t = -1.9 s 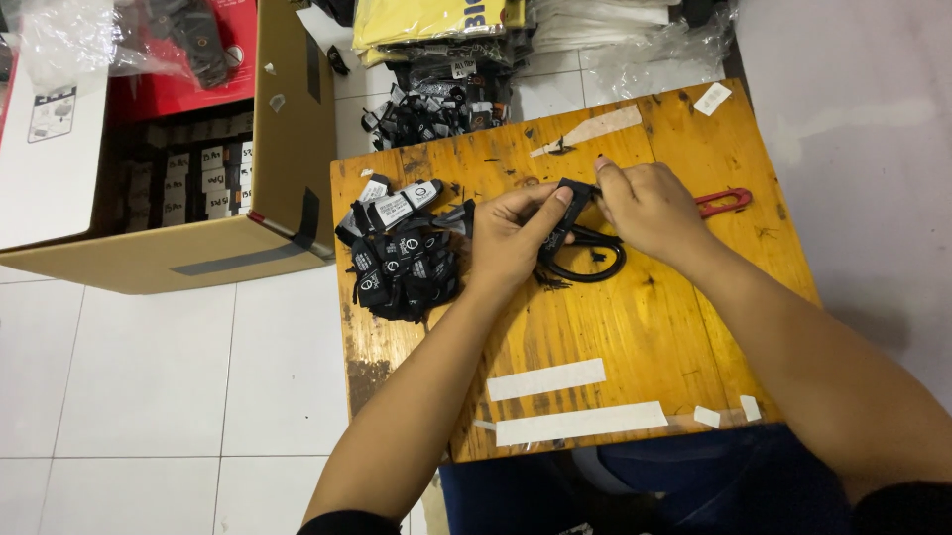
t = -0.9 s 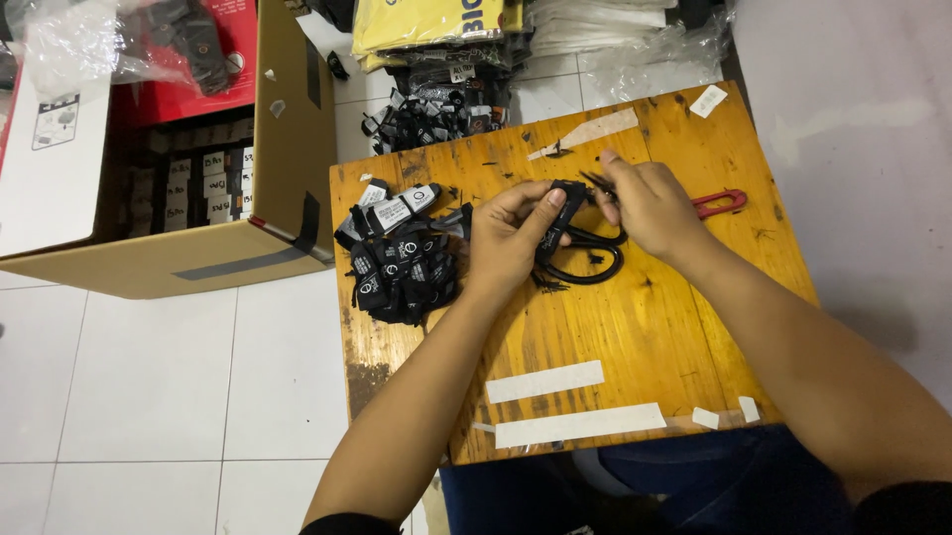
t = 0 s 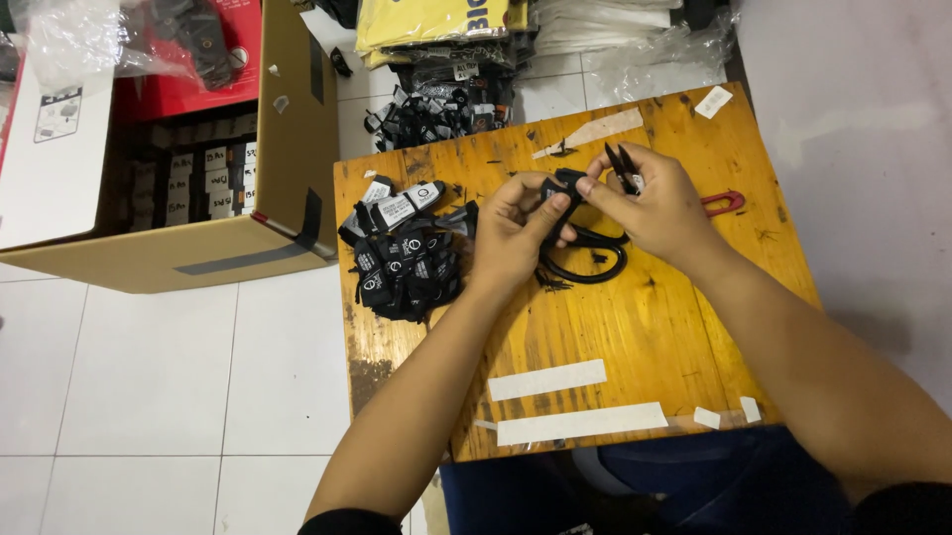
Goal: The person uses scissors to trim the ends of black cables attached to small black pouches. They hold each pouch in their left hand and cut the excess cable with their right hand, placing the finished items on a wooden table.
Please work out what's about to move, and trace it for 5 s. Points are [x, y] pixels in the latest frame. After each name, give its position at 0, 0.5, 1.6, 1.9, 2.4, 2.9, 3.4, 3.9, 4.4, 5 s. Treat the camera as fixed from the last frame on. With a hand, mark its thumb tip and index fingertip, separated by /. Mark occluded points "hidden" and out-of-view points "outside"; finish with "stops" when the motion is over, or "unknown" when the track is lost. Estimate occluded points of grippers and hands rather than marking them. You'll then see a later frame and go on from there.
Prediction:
small black thread snips: [625, 171] [622, 177] [600, 197] stops
left hand: [566, 196]/[565, 184] [574, 199]/[573, 186] [578, 200]/[576, 192] [578, 199]/[575, 192] [577, 199]/[574, 191] [579, 201]/[575, 191] stops
right hand: [582, 182]/[588, 177] [636, 134]/[612, 205] [606, 164]/[628, 233] stops

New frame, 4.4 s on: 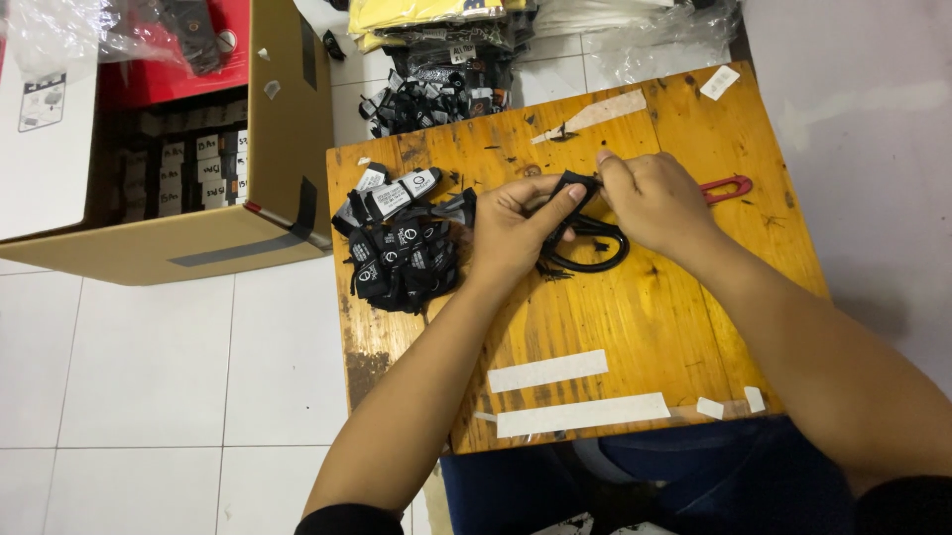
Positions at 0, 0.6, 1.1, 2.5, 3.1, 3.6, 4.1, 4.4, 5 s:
small black thread snips: [601, 183] [601, 184] [601, 184] [599, 184] [596, 179] [661, 141] [618, 171] [631, 160] [669, 138]
black printed fabric label bundle: [570, 201] [571, 202] [571, 203] [574, 204] [573, 202] [557, 181] [544, 151] [558, 156] [561, 160]
left hand: [581, 190]/[577, 178] [584, 192]/[580, 179] [586, 193]/[581, 183] [589, 199]/[583, 183] [585, 197]/[581, 182] [545, 172]/[557, 146] [560, 188]/[539, 125] [568, 197]/[550, 135] [547, 199]/[552, 141]
right hand: [606, 157]/[626, 222] [606, 154]/[629, 223] [603, 151]/[629, 222] [602, 154]/[631, 225] [607, 152]/[630, 223] [592, 157]/[614, 146] [572, 203]/[580, 188] [588, 172]/[586, 167] [598, 139]/[609, 128]

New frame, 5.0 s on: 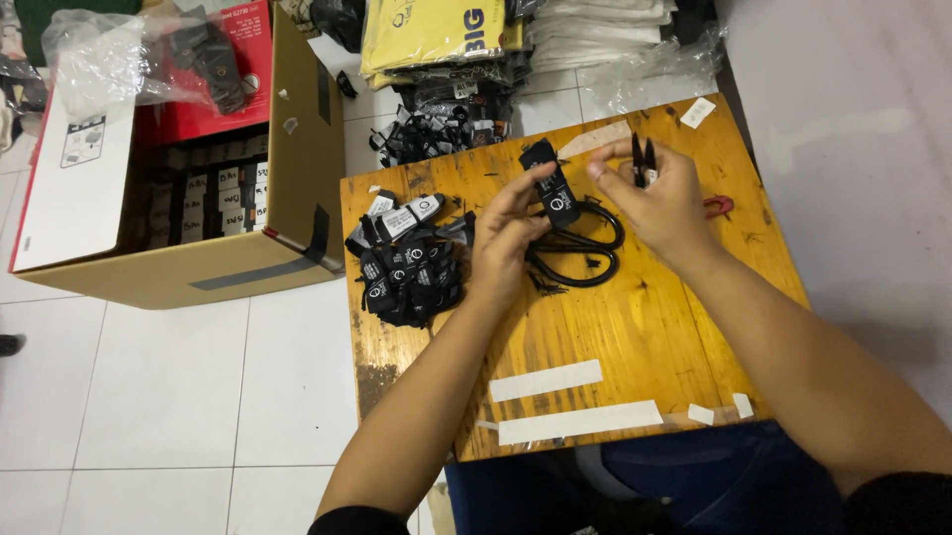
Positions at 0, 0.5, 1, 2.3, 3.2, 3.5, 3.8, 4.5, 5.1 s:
small black thread snips: [644, 163] [608, 193] [605, 193] [644, 173] [746, 345] [775, 476] [705, 500] [672, 509] [672, 504]
black printed fabric label bundle: [550, 184] [530, 176] [530, 174] [581, 170] [702, 318] [727, 441] [652, 466] hidden hidden
left hand: [539, 219]/[542, 168] [538, 209]/[522, 159] [540, 207]/[516, 157] [475, 188]/[518, 172] [509, 228]/[536, 216] [647, 363]/[632, 368] [570, 494]/[580, 470] [574, 507]/[584, 502] [503, 489]/[496, 498]
right hand: [582, 166]/[591, 156] [566, 222]/[569, 211] [561, 221]/[560, 208] [584, 199]/[605, 181] [690, 350]/[756, 351] [733, 455]/[740, 450] [673, 471]/[671, 462] [640, 529]/[650, 482] [641, 490]/[650, 469]

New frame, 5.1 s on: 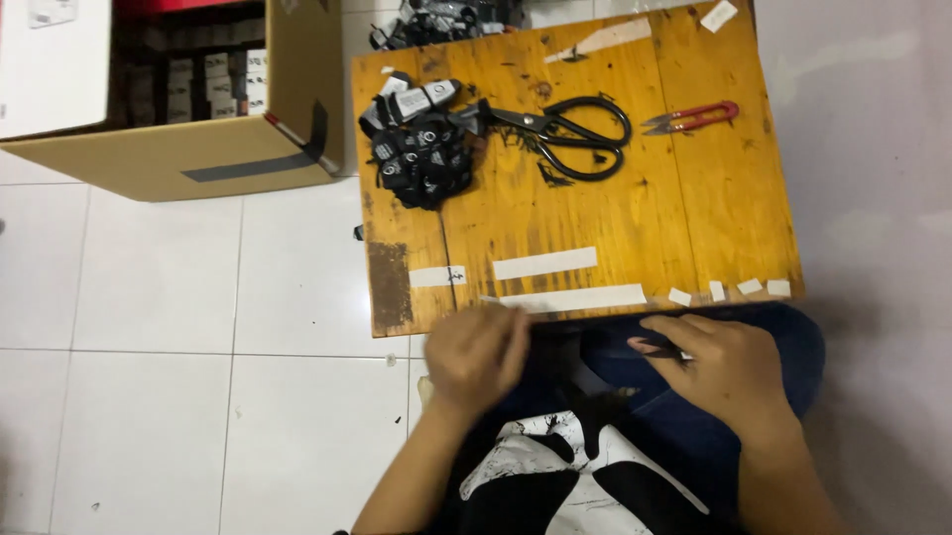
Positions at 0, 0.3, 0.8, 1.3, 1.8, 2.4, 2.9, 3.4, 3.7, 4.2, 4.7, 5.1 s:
small black thread snips: [662, 349] [658, 349] [729, 312] [701, 32] [695, 38] [690, 40] [699, 44] [693, 46] [664, 50] [642, 65] stops
black printed fabric label bundle: hidden hidden [564, 91] [603, 83] [614, 77] [613, 75] [606, 66] [611, 63] [599, 59] [611, 62] stops
left hand: [526, 310]/[519, 319] [421, 136]/[436, 125] [580, 92]/[567, 80] [615, 70]/[633, 22] [607, 54]/[634, 41] [623, 65]/[633, 60] [596, 48]/[616, 53] [621, 64]/[622, 55] [607, 59]/[609, 48] [616, 65]/[624, 57] stops
right hand: [637, 338]/[648, 322] [628, 343]/[637, 326] [687, 304]/[686, 297] [641, 59]/[630, 25] [627, 66]/[636, 44] [622, 66]/[634, 32] [626, 50]/[636, 36] [628, 58]/[640, 46] [678, 9]/[646, 73] [653, 33]/[656, 99] [650, 36]/[659, 99] [647, 38]/[658, 100]

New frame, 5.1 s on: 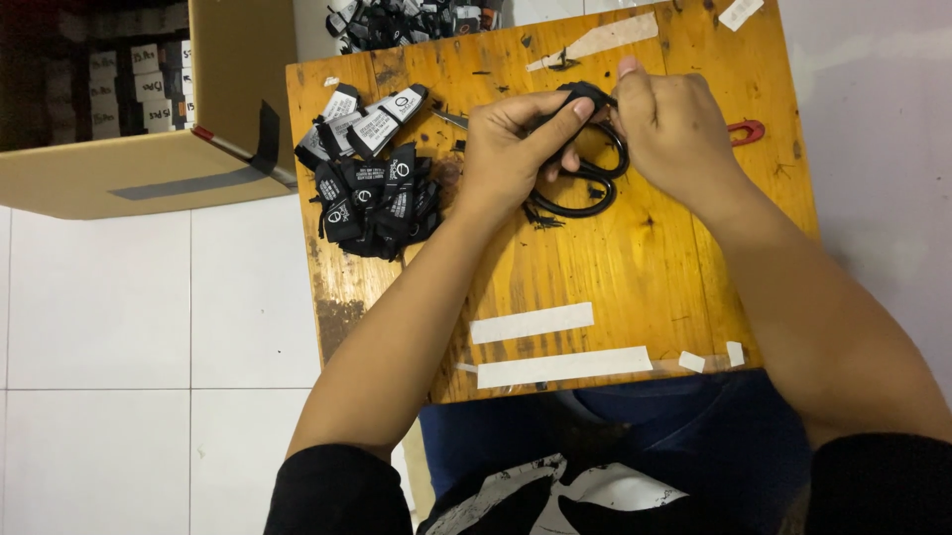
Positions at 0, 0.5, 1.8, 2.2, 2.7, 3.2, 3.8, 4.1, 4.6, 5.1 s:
small black thread snips: [614, 103] [617, 101] [613, 107] [622, 82] [659, 80] [660, 79] [631, 88] [614, 102] stops
right hand: [624, 66]/[642, 144] [626, 65]/[635, 151] [622, 64]/[627, 150] [645, 44]/[626, 131] [599, 94]/[607, 91] [595, 93]/[604, 100] [641, 65]/[617, 129] [623, 59]/[623, 143] stops

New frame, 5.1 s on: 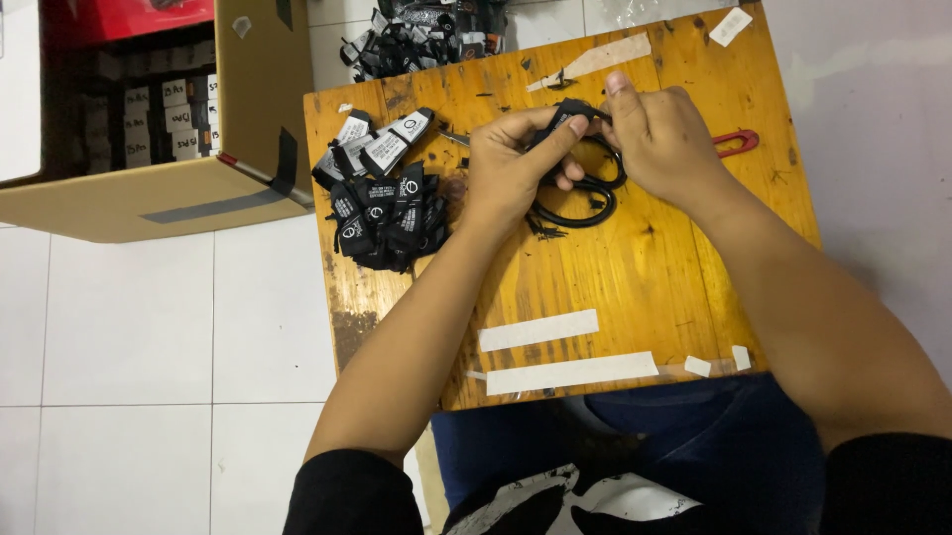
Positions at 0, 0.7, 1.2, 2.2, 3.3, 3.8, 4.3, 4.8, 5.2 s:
small black thread snips: [604, 117] [605, 118] [648, 87] [660, 89] [657, 98] [614, 110] [606, 115] stops
left hand: [581, 124]/[587, 116] [581, 123]/[587, 118] [550, 108]/[584, 123] [575, 123]/[561, 68] [587, 133]/[586, 120] [569, 118]/[567, 105] stops
right hand: [612, 78]/[625, 157] [610, 80]/[627, 158] [690, 43]/[638, 126] [594, 106]/[620, 92] [598, 110]/[600, 115] [631, 64]/[610, 151] [611, 78]/[624, 158] stops

